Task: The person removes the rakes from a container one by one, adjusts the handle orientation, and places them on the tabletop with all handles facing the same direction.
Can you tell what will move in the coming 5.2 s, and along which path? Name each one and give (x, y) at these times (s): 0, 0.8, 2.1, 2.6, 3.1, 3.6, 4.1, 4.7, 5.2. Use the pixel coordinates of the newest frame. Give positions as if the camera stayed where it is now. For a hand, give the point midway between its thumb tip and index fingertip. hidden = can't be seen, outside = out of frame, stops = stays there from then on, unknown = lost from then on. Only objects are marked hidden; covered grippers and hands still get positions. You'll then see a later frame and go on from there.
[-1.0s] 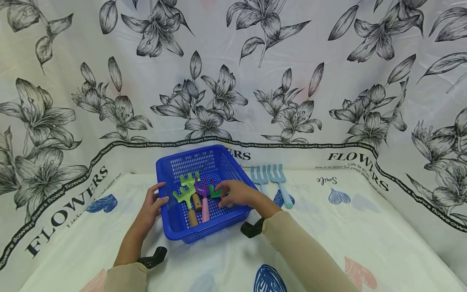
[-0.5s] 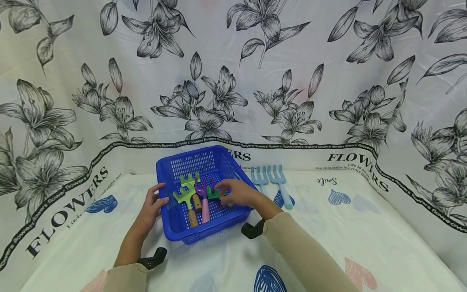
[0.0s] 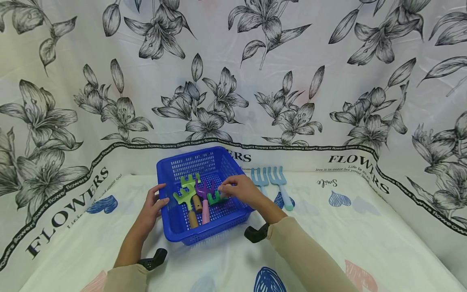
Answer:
dark green rake with wooden handle: (220, 197) (221, 187) (247, 170) (266, 176) (281, 183) (293, 183) (303, 184) (302, 185) (299, 183)
right hand: (214, 189) (219, 183) (259, 174) (275, 183) (288, 188) (298, 189) (306, 189) (305, 193) (302, 193)

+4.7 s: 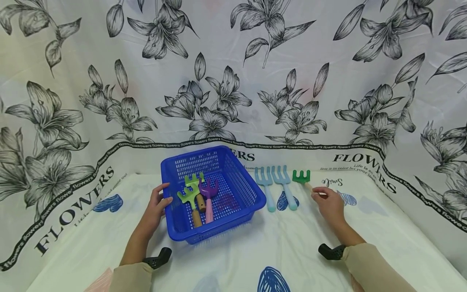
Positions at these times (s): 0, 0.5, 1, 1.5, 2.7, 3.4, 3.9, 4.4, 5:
right hand: (309, 193) (306, 193) (305, 194) (304, 191) (275, 176) (251, 178) (235, 183) (225, 186) (210, 190)

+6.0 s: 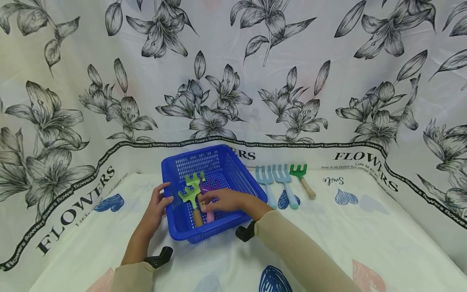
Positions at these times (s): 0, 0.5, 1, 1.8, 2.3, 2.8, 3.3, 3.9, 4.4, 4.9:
purple rake with pink handle: (209, 202) (213, 200) (215, 200) (220, 183) (226, 180) (236, 180) (241, 183) (252, 181) (260, 174) (274, 168)
right hand: (195, 207) (200, 216) (201, 210) (207, 182) (214, 179) (227, 180) (247, 175) (263, 168) (275, 161) (295, 156)

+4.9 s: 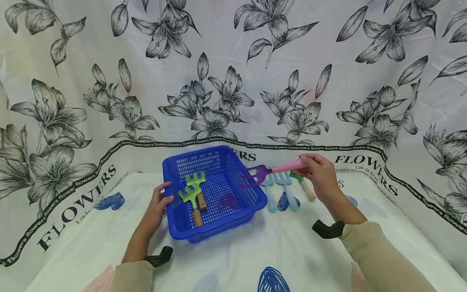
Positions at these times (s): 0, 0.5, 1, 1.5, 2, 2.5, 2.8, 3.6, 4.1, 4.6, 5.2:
purple rake with pink handle: (274, 170) (289, 164) (305, 170) (317, 176) (327, 183) (329, 188) (329, 192) (326, 193) stops
right hand: (296, 157) (311, 155) (319, 164) (328, 174) (337, 181) (340, 195) (339, 204) (337, 209) (338, 208) (333, 201) (312, 187)

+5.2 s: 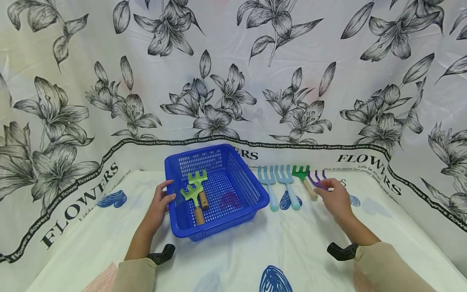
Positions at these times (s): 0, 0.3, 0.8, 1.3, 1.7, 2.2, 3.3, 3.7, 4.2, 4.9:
right hand: (315, 186) (302, 181) (284, 178) (267, 176) (250, 178) (233, 182) (199, 179) (192, 184) (190, 200) (193, 210)

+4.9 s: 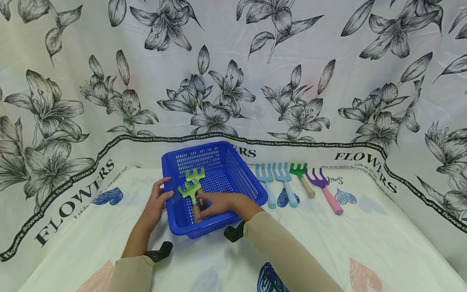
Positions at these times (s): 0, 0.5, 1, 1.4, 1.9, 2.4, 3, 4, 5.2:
lime green rake with wooden handle: (198, 188) (206, 190) (206, 191) (206, 189) (208, 185) (209, 181) (218, 179) (230, 170) (265, 165)
right hand: (191, 208) (191, 210) (190, 212) (191, 203) (198, 192) (203, 180) (211, 179) (238, 169) (281, 169)

